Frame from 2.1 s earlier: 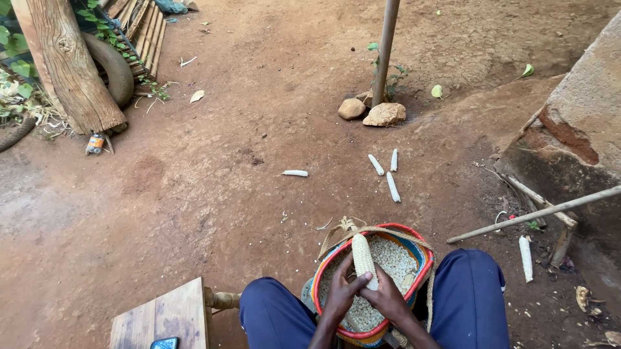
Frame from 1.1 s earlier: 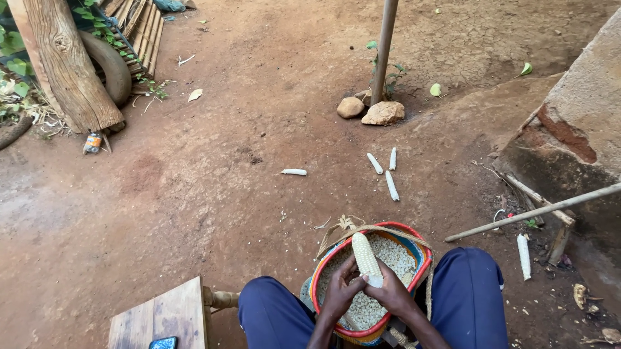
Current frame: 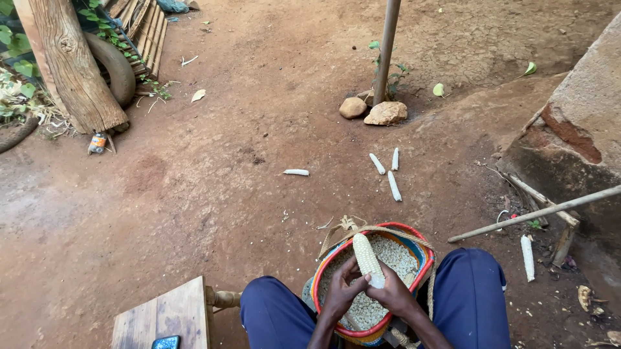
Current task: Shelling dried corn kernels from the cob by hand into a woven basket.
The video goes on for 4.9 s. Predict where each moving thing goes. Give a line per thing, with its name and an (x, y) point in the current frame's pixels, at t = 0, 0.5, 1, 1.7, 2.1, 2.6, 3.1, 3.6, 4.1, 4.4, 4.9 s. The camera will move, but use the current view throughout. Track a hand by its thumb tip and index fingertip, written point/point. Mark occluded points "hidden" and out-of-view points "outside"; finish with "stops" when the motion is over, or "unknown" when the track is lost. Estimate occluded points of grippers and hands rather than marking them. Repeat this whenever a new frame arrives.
left hand: (370, 275)/(366, 251) (372, 282)/(360, 250) (372, 282)/(368, 255) (368, 282)/(361, 258) (371, 282)/(354, 249) (365, 284)/(367, 259) (369, 280)/(365, 259) (364, 281)/(372, 256) stops
right hand: (363, 285)/(358, 268) (357, 292)/(351, 272) (361, 286)/(366, 255) (362, 290)/(362, 282) (356, 293)/(350, 276) (358, 296)/(360, 287) (357, 294)/(357, 281) (356, 292)/(357, 280) (356, 291)/(353, 273) (355, 290)/(355, 271) (357, 292)/(355, 277)

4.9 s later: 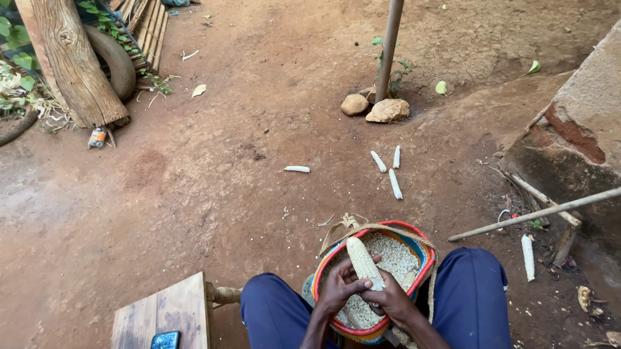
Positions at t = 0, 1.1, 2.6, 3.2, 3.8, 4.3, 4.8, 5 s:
right hand: (358, 291)/(356, 276) (362, 286)/(361, 268) (356, 284)/(357, 265) (352, 294)/(355, 286) (356, 284)/(363, 282) (353, 284)/(354, 270) (357, 284)/(356, 267) (357, 279)/(366, 262)

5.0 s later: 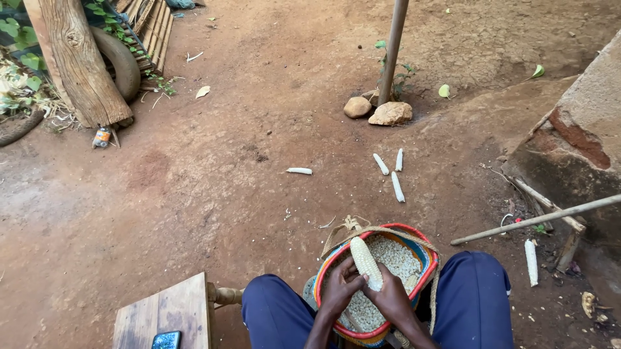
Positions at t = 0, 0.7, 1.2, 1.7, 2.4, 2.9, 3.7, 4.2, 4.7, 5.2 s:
white dried corn cob: (366, 264) (365, 263) (369, 258) (366, 260) (363, 272) stops
left hand: (368, 278)/(367, 254) (365, 278)/(365, 258) (365, 269)/(363, 270) (362, 270)/(360, 271) (363, 267)/(364, 251) (362, 264)/(373, 257) (360, 264)/(365, 255) stops
right hand: (359, 280)/(368, 263) (361, 281)/(369, 271) (361, 278)/(379, 262) (357, 281)/(373, 263) (361, 277)/(356, 260) (357, 283)/(356, 258) (357, 288)/(354, 258) (361, 283)/(359, 257) stops

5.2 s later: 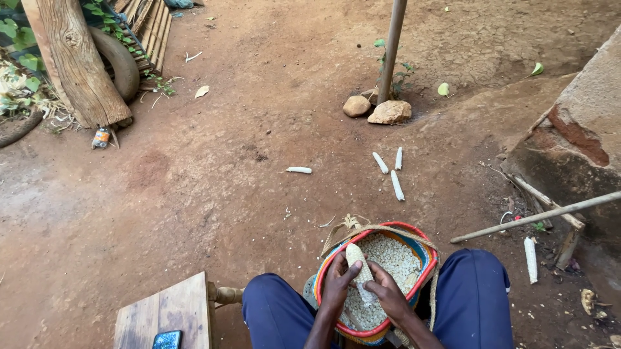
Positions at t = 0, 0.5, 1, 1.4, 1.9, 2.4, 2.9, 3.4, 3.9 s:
white dried corn cob: (361, 273) (354, 275) (357, 263) (353, 263) (347, 265) (351, 264) (349, 265) (348, 265) (357, 272)
left hand: (360, 261)/(360, 253) (359, 260)/(354, 254) (363, 267)/(356, 250) (363, 273)/(350, 246) (359, 274)/(351, 252) (361, 268)/(352, 247) (362, 268)/(351, 247) (362, 267)/(352, 252) (346, 256)/(357, 246)
right hand: (362, 283)/(359, 256) (357, 284)/(358, 258) (373, 263)/(369, 257) (374, 263)/(370, 261) (371, 265)/(367, 265) (370, 265)/(367, 265) (370, 265)/(367, 266) (370, 266)/(367, 267) (358, 272)/(356, 263)

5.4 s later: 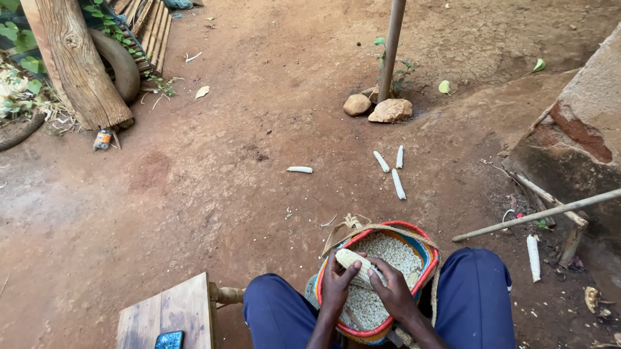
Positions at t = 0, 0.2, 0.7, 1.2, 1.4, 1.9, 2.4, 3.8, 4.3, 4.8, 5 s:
white dried corn cob: (361, 269) (361, 267) (358, 264) (363, 272) (371, 280) (351, 268) (361, 274) (360, 271) (358, 276) (370, 250) (370, 257)
left hand: (360, 261)/(353, 255) (361, 261)/(354, 256) (354, 259)/(351, 250) (365, 275)/(364, 270) (370, 285)/(371, 280) (354, 259)/(348, 246) (355, 261)/(364, 252) (352, 260)/(349, 255) (353, 258)/(359, 256) (356, 257)/(356, 250) (371, 267)/(375, 256)
right hand: (369, 270)/(362, 256) (371, 273)/(362, 255) (367, 262)/(359, 251) (367, 265)/(362, 265) (374, 253)/(368, 250) (361, 266)/(360, 262) (357, 276)/(355, 252) (353, 277)/(352, 255) (366, 265)/(352, 255) (387, 239)/(387, 229) (380, 244)/(377, 229)

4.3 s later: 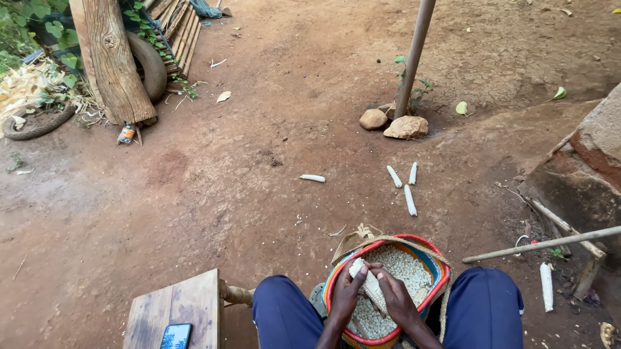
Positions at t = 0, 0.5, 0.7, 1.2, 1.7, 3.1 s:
white dried corn cob: (370, 284) (382, 260) (382, 266) (386, 272) (385, 276) (380, 285)
left hand: (366, 265)/(372, 264) (369, 265)/(368, 258) (383, 275)/(387, 265) (382, 281)/(383, 264) (383, 279)/(387, 269) (369, 287)/(378, 272)
right hand: (378, 274)/(364, 264) (401, 250)/(400, 241) (393, 254)/(391, 239) (392, 260)/(391, 243) (390, 265)/(390, 248) (382, 267)/(382, 250)

